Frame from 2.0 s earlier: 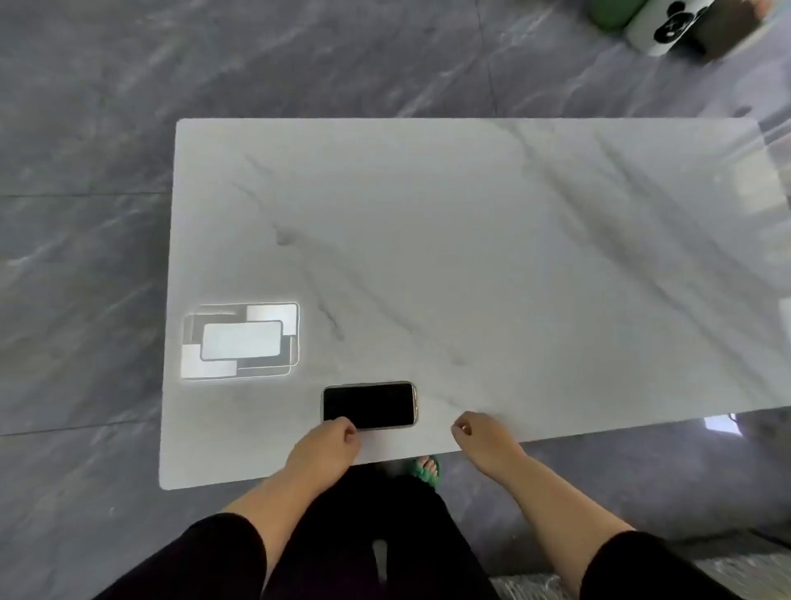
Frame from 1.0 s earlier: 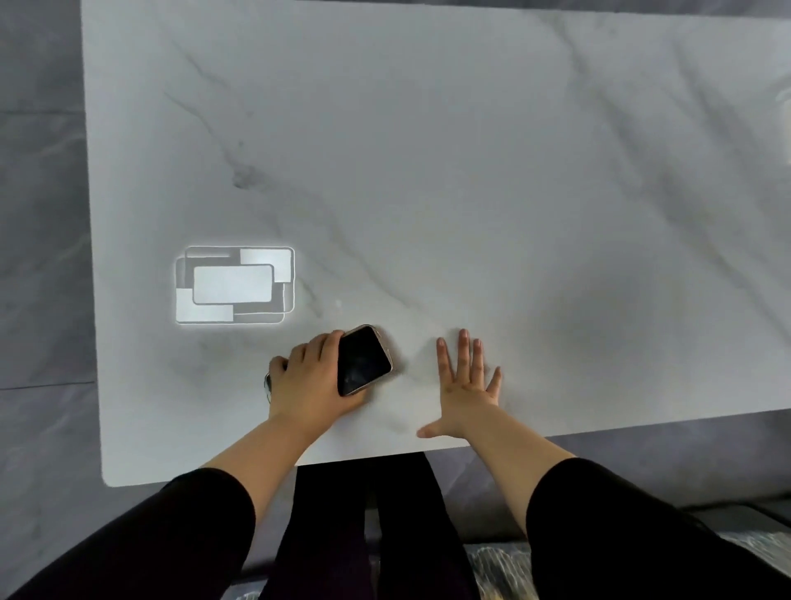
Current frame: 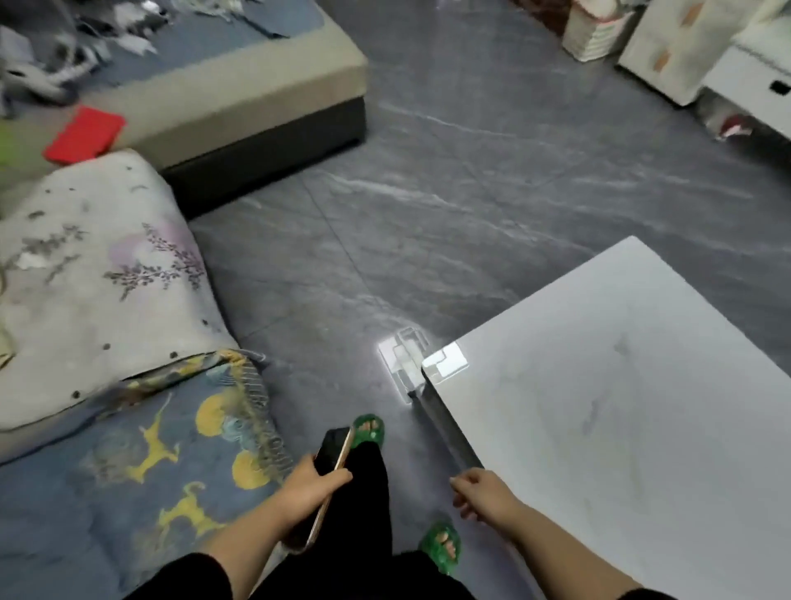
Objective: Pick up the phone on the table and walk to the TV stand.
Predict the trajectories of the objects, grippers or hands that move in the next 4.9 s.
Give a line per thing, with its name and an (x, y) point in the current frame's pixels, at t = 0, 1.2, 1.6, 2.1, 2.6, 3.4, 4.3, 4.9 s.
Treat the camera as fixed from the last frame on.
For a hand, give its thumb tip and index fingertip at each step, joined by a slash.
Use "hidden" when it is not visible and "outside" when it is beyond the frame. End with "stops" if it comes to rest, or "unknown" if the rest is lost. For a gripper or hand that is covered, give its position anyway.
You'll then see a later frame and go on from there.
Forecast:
black smartphone in a clear case: (319, 487) (348, 144) (437, 79) (583, 62) (688, 55) outside outside outside
left hand: (350, 478)/(340, 473) (367, 145)/(355, 154) (450, 83)/(439, 92) (597, 73)/(583, 79) (703, 64)/(681, 74) outside outside outside
right hand: (454, 481)/(460, 496) (446, 192)/(442, 192) (516, 127)/(510, 127) (591, 172)/(585, 169) (768, 121)/(761, 118) outside outside outside

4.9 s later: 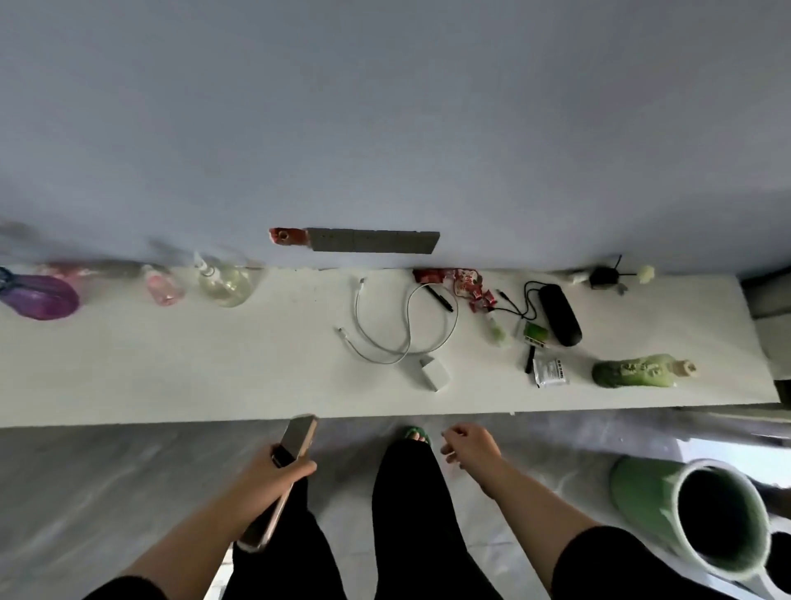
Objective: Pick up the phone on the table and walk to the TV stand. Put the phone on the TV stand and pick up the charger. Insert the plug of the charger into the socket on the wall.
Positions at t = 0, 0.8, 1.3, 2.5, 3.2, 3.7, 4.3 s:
black smartphone in a clear case: (281, 480) (327, 339) (306, 327) (323, 322) stops
white charger plug: (434, 374) hidden hidden (434, 371) (413, 334) (417, 287) (415, 260)
left hand: (316, 468)/(298, 477) (330, 376)/(322, 344) (322, 365)/(309, 329) (450, 370)/(423, 382) (425, 339)/(426, 339) (427, 280)/(426, 293) (428, 253)/(425, 268)
right hand: (446, 435)/(441, 446) (382, 348)/(426, 312) (376, 353)/(424, 313) (449, 358)/(476, 334) (419, 352)/(474, 338) (410, 358)/(471, 334) (411, 357)/(470, 333)

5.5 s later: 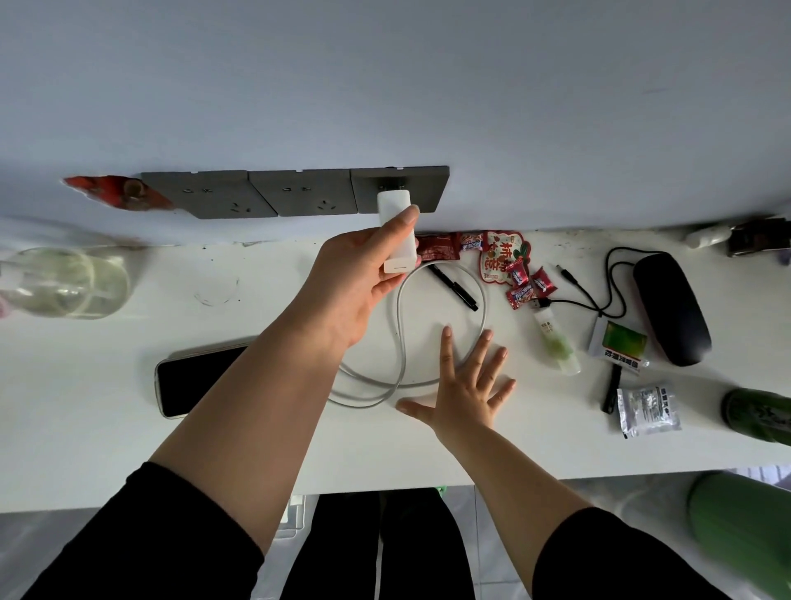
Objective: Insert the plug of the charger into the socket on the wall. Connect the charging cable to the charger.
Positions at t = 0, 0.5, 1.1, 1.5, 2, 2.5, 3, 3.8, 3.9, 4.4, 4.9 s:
white charging cable: (402, 346) (402, 346) (402, 346) (402, 346) (402, 346) (402, 346) (394, 344) (397, 359) (398, 360) (410, 369) (410, 369)
left hand: (410, 216)/(411, 235) (412, 218)/(411, 231) (406, 225)/(409, 234) (402, 215)/(406, 225) (392, 235)/(399, 242) (389, 287)/(380, 261) (320, 303)/(299, 292) (366, 293)/(376, 295) (377, 295)/(388, 300) (394, 281)/(405, 280) (390, 274)/(403, 277)
right hand: (393, 402)/(452, 327) (392, 402)/(451, 328) (392, 402)/(451, 329) (391, 402)/(452, 328) (391, 402)/(452, 328) (390, 403)/(451, 328) (391, 402)/(451, 328) (406, 408)/(469, 327) (422, 409)/(500, 337) (426, 411)/(506, 347) (427, 412)/(505, 346)

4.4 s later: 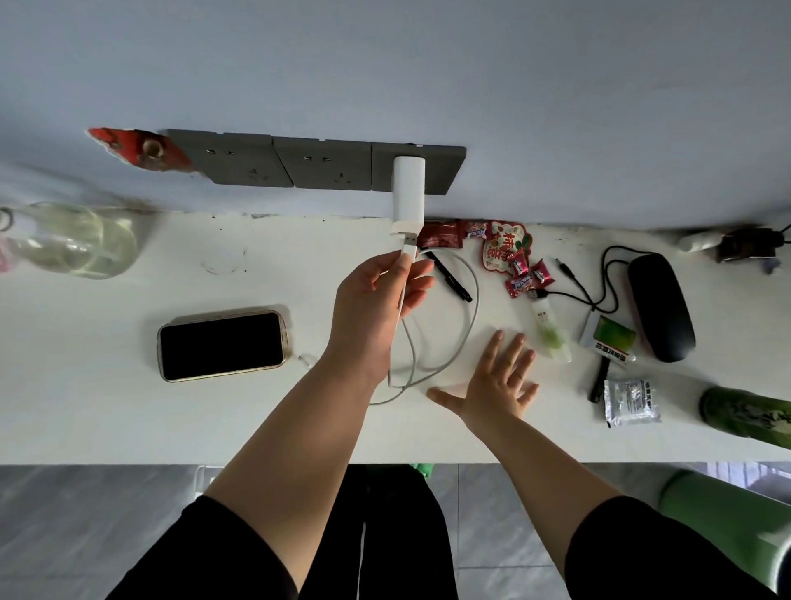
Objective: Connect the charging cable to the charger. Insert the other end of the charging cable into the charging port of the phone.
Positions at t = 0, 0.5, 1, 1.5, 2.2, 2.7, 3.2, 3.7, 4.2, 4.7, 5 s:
black smartphone in a clear case: (222, 345) (222, 345) (222, 345) (222, 345) (222, 345) (222, 345) (222, 345) (215, 348) (199, 323) (192, 276) (190, 275)
white charging cable: (413, 344) (412, 343) (412, 342) (412, 341) (411, 340) (406, 343) (372, 336) (351, 342) (313, 352) (249, 482) (275, 497)
left hand: (404, 256)/(414, 256) (401, 249)/(414, 251) (406, 247)/(414, 248) (409, 247)/(418, 256) (325, 402)/(319, 370) (314, 386)/(313, 387) (212, 389)/(211, 398) (183, 396)/(187, 404) (136, 405)/(149, 413) (109, 463)/(148, 472) (135, 482)/(183, 502)
right hand: (422, 390)/(503, 333) (423, 390)/(502, 333) (422, 391)/(501, 333) (423, 390)/(502, 333) (423, 391)/(502, 332) (434, 398)/(486, 339) (255, 396)/(273, 415) (235, 387)/(243, 314) (178, 333)/(195, 322) (249, 230)/(157, 255) (237, 226)/(149, 246)

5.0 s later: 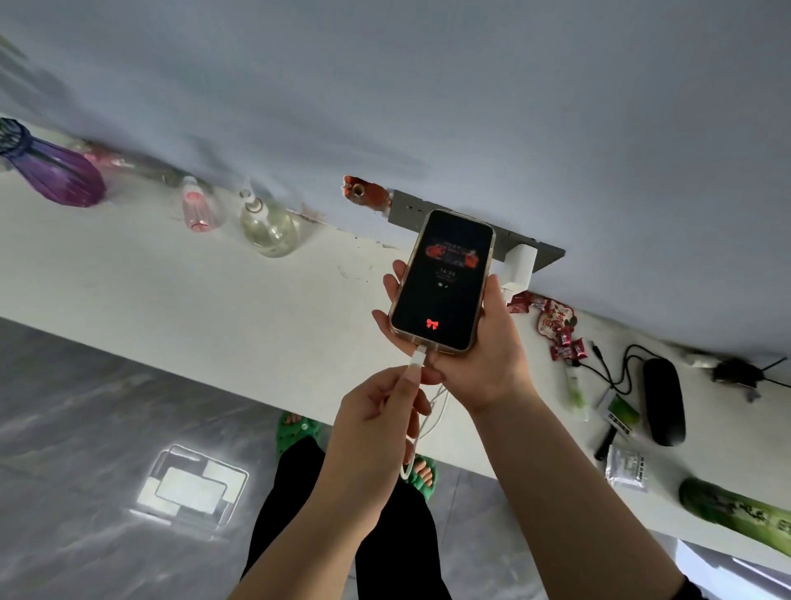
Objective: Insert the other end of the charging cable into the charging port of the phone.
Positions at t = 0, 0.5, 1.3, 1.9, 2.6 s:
black smartphone in a clear case: (442, 281) (451, 289) (455, 285) (376, 327) (314, 318)
white charging cable: (429, 418) (439, 433) (441, 461) (456, 428) (463, 374)
left hand: (413, 370)/(444, 383) (422, 373)/(452, 393) (417, 364)/(446, 384) (313, 270)/(361, 280) (265, 303)/(272, 297)
right hand: (476, 265)/(415, 260) (490, 277)/(421, 268) (496, 274)/(427, 264) (412, 279)/(373, 324) (323, 359)/(351, 314)

